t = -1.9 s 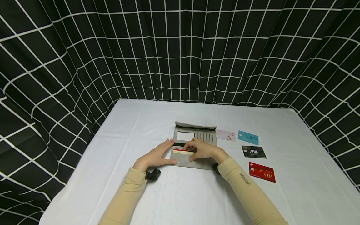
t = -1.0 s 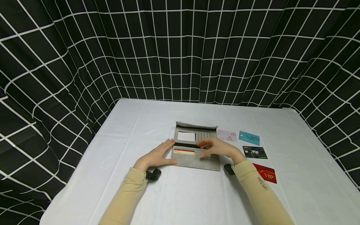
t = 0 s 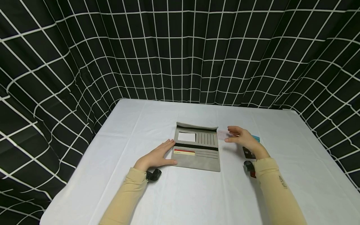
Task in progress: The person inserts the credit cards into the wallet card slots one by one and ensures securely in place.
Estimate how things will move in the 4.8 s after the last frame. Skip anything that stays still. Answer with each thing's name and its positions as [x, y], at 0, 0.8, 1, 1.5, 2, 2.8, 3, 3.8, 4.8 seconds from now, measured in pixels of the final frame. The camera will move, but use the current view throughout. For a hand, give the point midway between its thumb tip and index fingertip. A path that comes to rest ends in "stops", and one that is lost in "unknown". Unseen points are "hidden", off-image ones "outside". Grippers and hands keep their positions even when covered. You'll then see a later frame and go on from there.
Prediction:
pale pink card: [226, 135] [226, 135] [226, 135] [226, 135] [227, 136] [227, 136] [227, 137] [227, 135] [227, 126]
right hand: [230, 133] [234, 132] [234, 133] [235, 136] [234, 136] [234, 138] [234, 137] [237, 133] [236, 126]

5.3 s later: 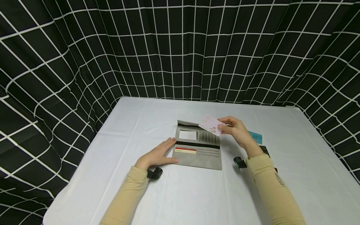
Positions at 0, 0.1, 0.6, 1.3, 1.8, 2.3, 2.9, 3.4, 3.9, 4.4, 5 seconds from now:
pale pink card: [212, 126] [209, 126] [197, 128] [188, 135] [187, 137] [188, 139] [187, 140] [187, 141] [187, 141] stops
right hand: [222, 124] [219, 125] [208, 128] [198, 135] [198, 138] [199, 139] [196, 139] [196, 139] [195, 139] [195, 139] [195, 142]

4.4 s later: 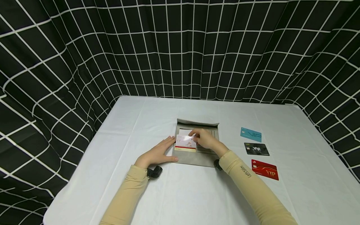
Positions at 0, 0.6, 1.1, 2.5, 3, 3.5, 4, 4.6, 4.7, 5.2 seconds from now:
right hand: [195, 138] [194, 141] [191, 141] [193, 151] stops

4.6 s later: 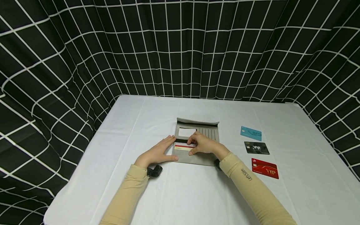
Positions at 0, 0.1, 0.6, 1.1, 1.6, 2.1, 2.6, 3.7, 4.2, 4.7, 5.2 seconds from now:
right hand: [192, 150] [192, 150] [192, 150] [194, 150] [206, 148] [223, 151] [242, 155] [268, 160] [271, 163] [272, 165] [271, 169]

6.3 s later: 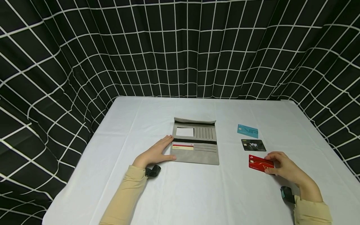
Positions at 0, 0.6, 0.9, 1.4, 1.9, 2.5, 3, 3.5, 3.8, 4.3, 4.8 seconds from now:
red VIP card: [262, 164] [262, 164] [262, 165] [258, 165] [256, 161] [246, 156] [235, 152] [223, 145] [216, 143] [207, 142] [205, 142]
right hand: [267, 165] [269, 165] [269, 163] [266, 162] [264, 158] [254, 152] [244, 148] [232, 143] [225, 140] [217, 139] [215, 141]

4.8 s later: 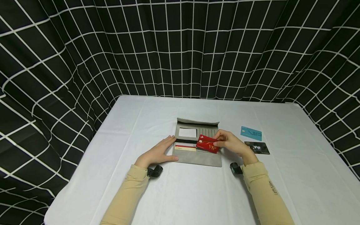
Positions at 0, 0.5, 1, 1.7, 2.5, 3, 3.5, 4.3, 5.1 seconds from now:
red VIP card: [208, 144] [209, 145] [209, 146] [208, 148] [208, 148] stops
right hand: [218, 142] [218, 143] [217, 143] [215, 146] [215, 153] [216, 155] [216, 157] [216, 158] [219, 157]

